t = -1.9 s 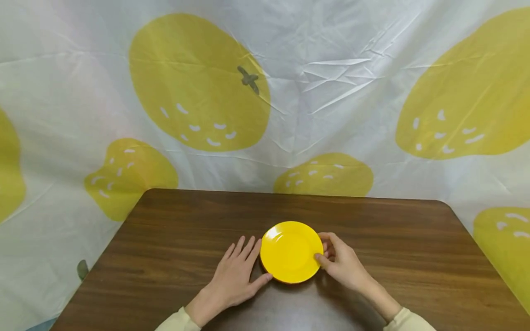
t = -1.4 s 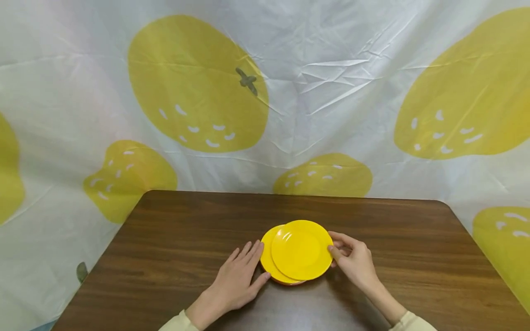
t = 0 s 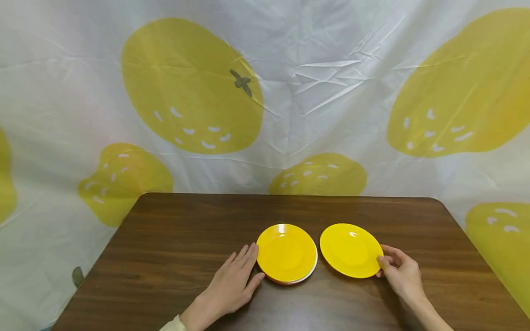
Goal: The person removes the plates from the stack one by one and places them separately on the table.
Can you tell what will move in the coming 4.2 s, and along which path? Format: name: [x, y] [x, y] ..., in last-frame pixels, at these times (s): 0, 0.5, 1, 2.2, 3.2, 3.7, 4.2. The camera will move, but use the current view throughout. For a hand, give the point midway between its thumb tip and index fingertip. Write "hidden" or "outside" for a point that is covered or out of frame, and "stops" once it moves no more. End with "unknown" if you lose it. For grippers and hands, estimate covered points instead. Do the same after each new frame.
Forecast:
yellow plate: [287, 253] [287, 253] [287, 253] [287, 253] [292, 253] [307, 245] [329, 241]
right hand: [375, 247] [377, 248] [372, 237] [320, 238] [317, 238] [333, 235] [355, 235]

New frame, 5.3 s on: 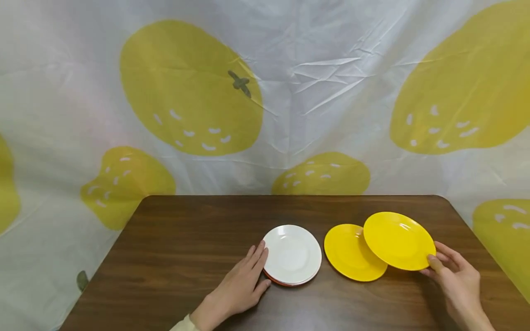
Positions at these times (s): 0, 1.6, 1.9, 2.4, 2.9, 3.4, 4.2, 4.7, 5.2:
yellow plate: [399, 241] hidden [424, 254] stops

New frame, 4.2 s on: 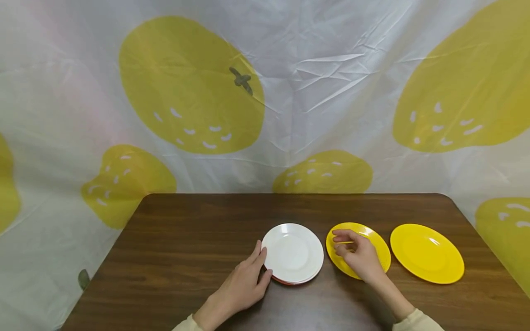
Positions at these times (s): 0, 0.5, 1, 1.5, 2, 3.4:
white plate: [293, 253] [292, 253] [290, 253] [287, 255] [278, 252] [236, 247]
left hand: [272, 253] [267, 248] [263, 246] [262, 246] [254, 245] [217, 243]
right hand: [333, 236] [322, 245] stops

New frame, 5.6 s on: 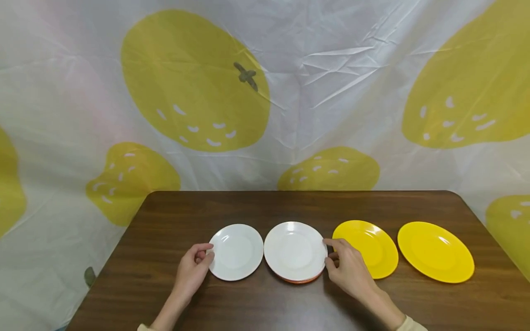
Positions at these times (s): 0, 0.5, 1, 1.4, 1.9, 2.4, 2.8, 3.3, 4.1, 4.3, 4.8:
white plate: [295, 251] [293, 251] [292, 250] [288, 252] [288, 252] [283, 253] [273, 252] [254, 249] [218, 238] [212, 239] [192, 237]
left hand: [219, 245] [241, 244] [257, 244] [262, 244] [264, 245] [260, 243] [251, 244] [232, 245] [199, 242] [193, 244] [179, 247]

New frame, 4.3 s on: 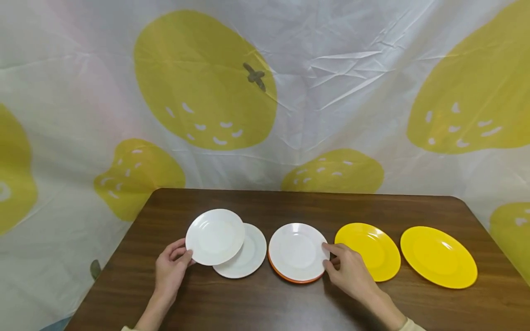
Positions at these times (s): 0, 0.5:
white plate: [215, 237] [195, 234]
left hand: [196, 241] [183, 243]

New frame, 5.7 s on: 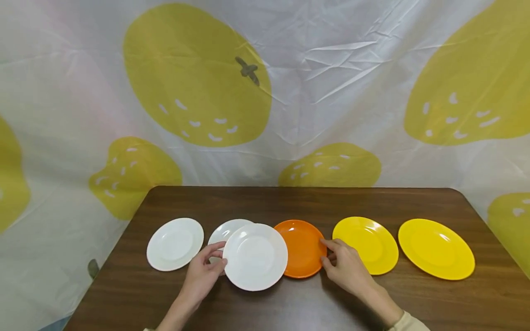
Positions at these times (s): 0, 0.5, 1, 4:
white plate: [255, 257] [236, 259] [219, 264] hidden
left hand: [233, 246] [214, 251] [197, 256] unknown

